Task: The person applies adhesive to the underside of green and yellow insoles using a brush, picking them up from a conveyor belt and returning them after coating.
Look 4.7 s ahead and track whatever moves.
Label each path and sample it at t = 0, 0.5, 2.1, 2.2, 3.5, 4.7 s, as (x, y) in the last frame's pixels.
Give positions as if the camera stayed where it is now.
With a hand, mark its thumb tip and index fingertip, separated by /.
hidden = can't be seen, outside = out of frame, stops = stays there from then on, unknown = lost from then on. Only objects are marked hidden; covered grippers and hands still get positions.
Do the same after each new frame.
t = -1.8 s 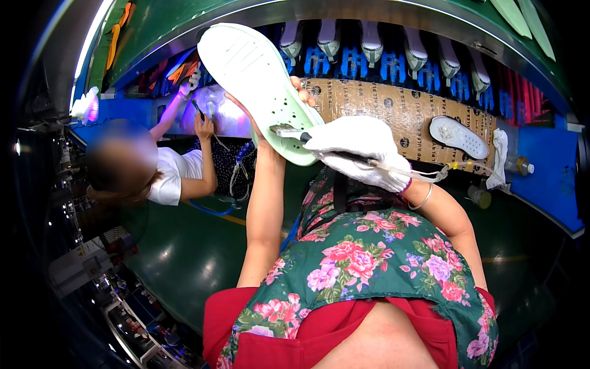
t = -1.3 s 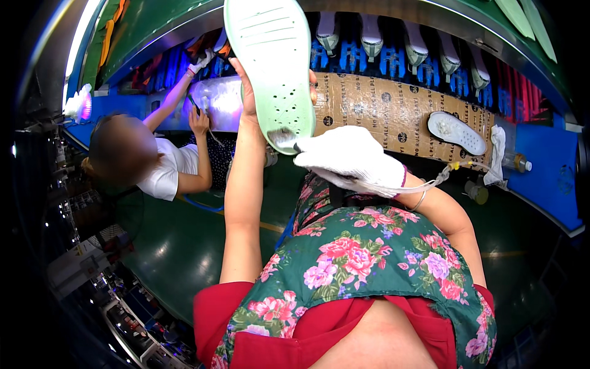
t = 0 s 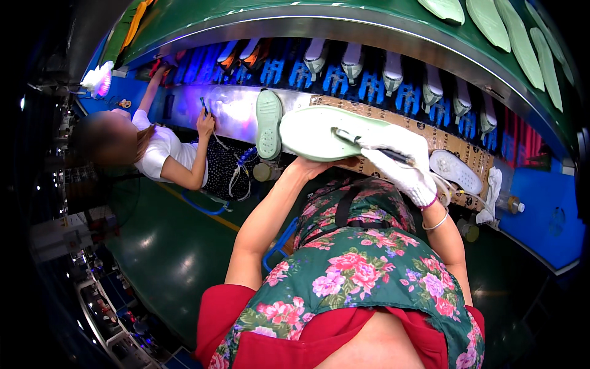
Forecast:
light green insole: (339, 134) (337, 128) (329, 108) (329, 108) (312, 90) (336, 98)
glue brush with feed tube: (367, 144) (368, 150) (353, 144) (357, 139) (332, 180) (339, 179)
left hand: (327, 129)/(349, 126) (299, 140)/(345, 109) (288, 120)/(343, 95) (288, 120)/(342, 94) (263, 106)/(341, 96) (273, 87)/(347, 93)
right hand: (369, 153)/(367, 145) (369, 163)/(369, 150) (353, 155)/(352, 142) (357, 150)/(356, 137) (333, 191)/(326, 184) (339, 196)/(333, 190)

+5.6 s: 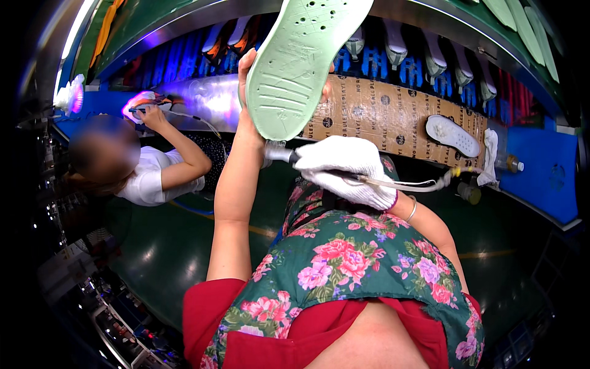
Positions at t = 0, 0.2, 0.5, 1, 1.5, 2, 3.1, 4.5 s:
light green insole: (300, 57) (298, 54) (298, 50) (322, 85) (298, 82) (273, 61) outside outside
glue brush with feed tube: (306, 161) (317, 141) (311, 138) (390, 43) (340, 98) (318, 137) (399, 124) (403, 126)
left hand: (243, 48)/(318, 38) (244, 44)/(316, 34) (246, 42)/(313, 33) (279, 76)/(336, 77) (254, 84)/(312, 75) (231, 68)/(295, 52) outside outside
right hand: (312, 174)/(305, 165) (315, 158)/(311, 147) (313, 152)/(309, 141) (379, 57)/(378, 43) (334, 115)/(328, 102) (307, 155)/(304, 140) (405, 129)/(403, 120) (408, 124)/(403, 116)

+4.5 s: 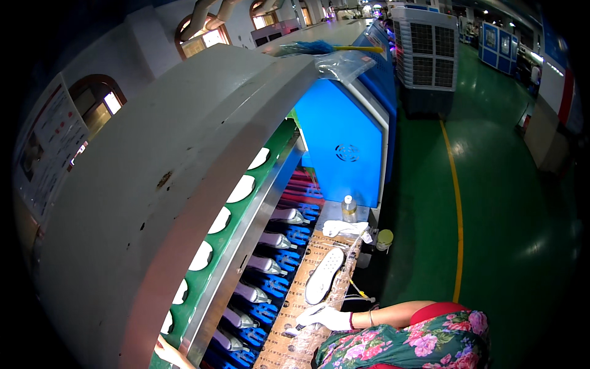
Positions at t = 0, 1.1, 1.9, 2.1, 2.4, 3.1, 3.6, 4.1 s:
glue brush with feed tube: (305, 324) (321, 315) (321, 311) (323, 313) (326, 315) (331, 315) (329, 317) (331, 307)
left hand: (162, 335)/(147, 333) (162, 342)/(156, 339) stops
right hand: (303, 321)/(298, 321) (319, 310)/(315, 310) (321, 307)/(317, 306) (322, 308)/(318, 308) (325, 309)/(322, 310) (329, 309)/(327, 309) (328, 311)/(325, 312) (332, 300)/(328, 302)

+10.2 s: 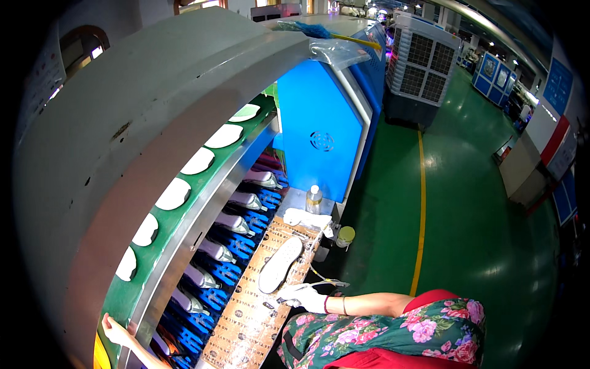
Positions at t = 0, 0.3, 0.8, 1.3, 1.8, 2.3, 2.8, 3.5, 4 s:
glue brush with feed tube: (284, 299) (282, 298) (280, 297) (278, 300) (281, 303) (280, 300) (281, 300) (283, 285) (286, 277)
right hand: (283, 294)/(280, 296) (281, 292)/(277, 293) (280, 291)/(276, 294) (276, 294)/(274, 297) (279, 297)/(276, 300) (278, 294)/(277, 297) (278, 293)/(276, 296) (282, 279)/(281, 284) (286, 273)/(282, 276)

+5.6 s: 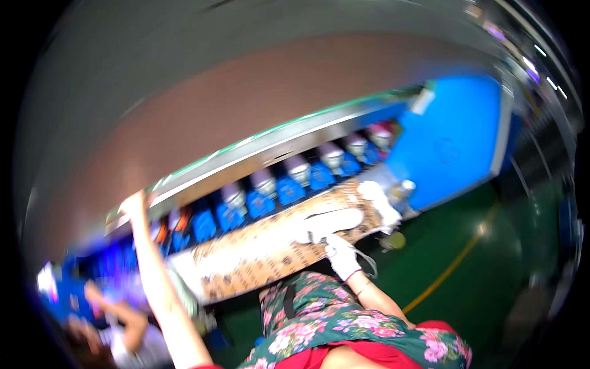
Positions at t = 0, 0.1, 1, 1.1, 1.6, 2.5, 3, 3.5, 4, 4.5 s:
yellow insole: (102, 209) (102, 209) (102, 209) (103, 211) (151, 279) (236, 283) (227, 284) (213, 287) (196, 286) (172, 277)
glue brush with feed tube: (324, 240) (323, 242) (329, 240) (329, 240) (323, 222) (246, 265) (223, 257) (214, 285) (215, 284) (210, 303)
left hand: (135, 171)/(134, 172) (134, 171)/(133, 172) (120, 208)/(106, 209) (122, 210)/(112, 212) (135, 287)/(132, 283) (222, 277)/(253, 257) (216, 281)/(246, 258) (204, 285)/(229, 259) (187, 285)/(206, 258) (169, 280)/(199, 254)
right hand: (331, 241)/(326, 239) (332, 238)/(328, 235) (333, 237)/(332, 232) (333, 236)/(332, 231) (329, 218)/(325, 211) (250, 269)/(245, 260) (228, 265)/(214, 258) (223, 290)/(211, 285) (221, 290)/(210, 284) (219, 310)/(208, 308)

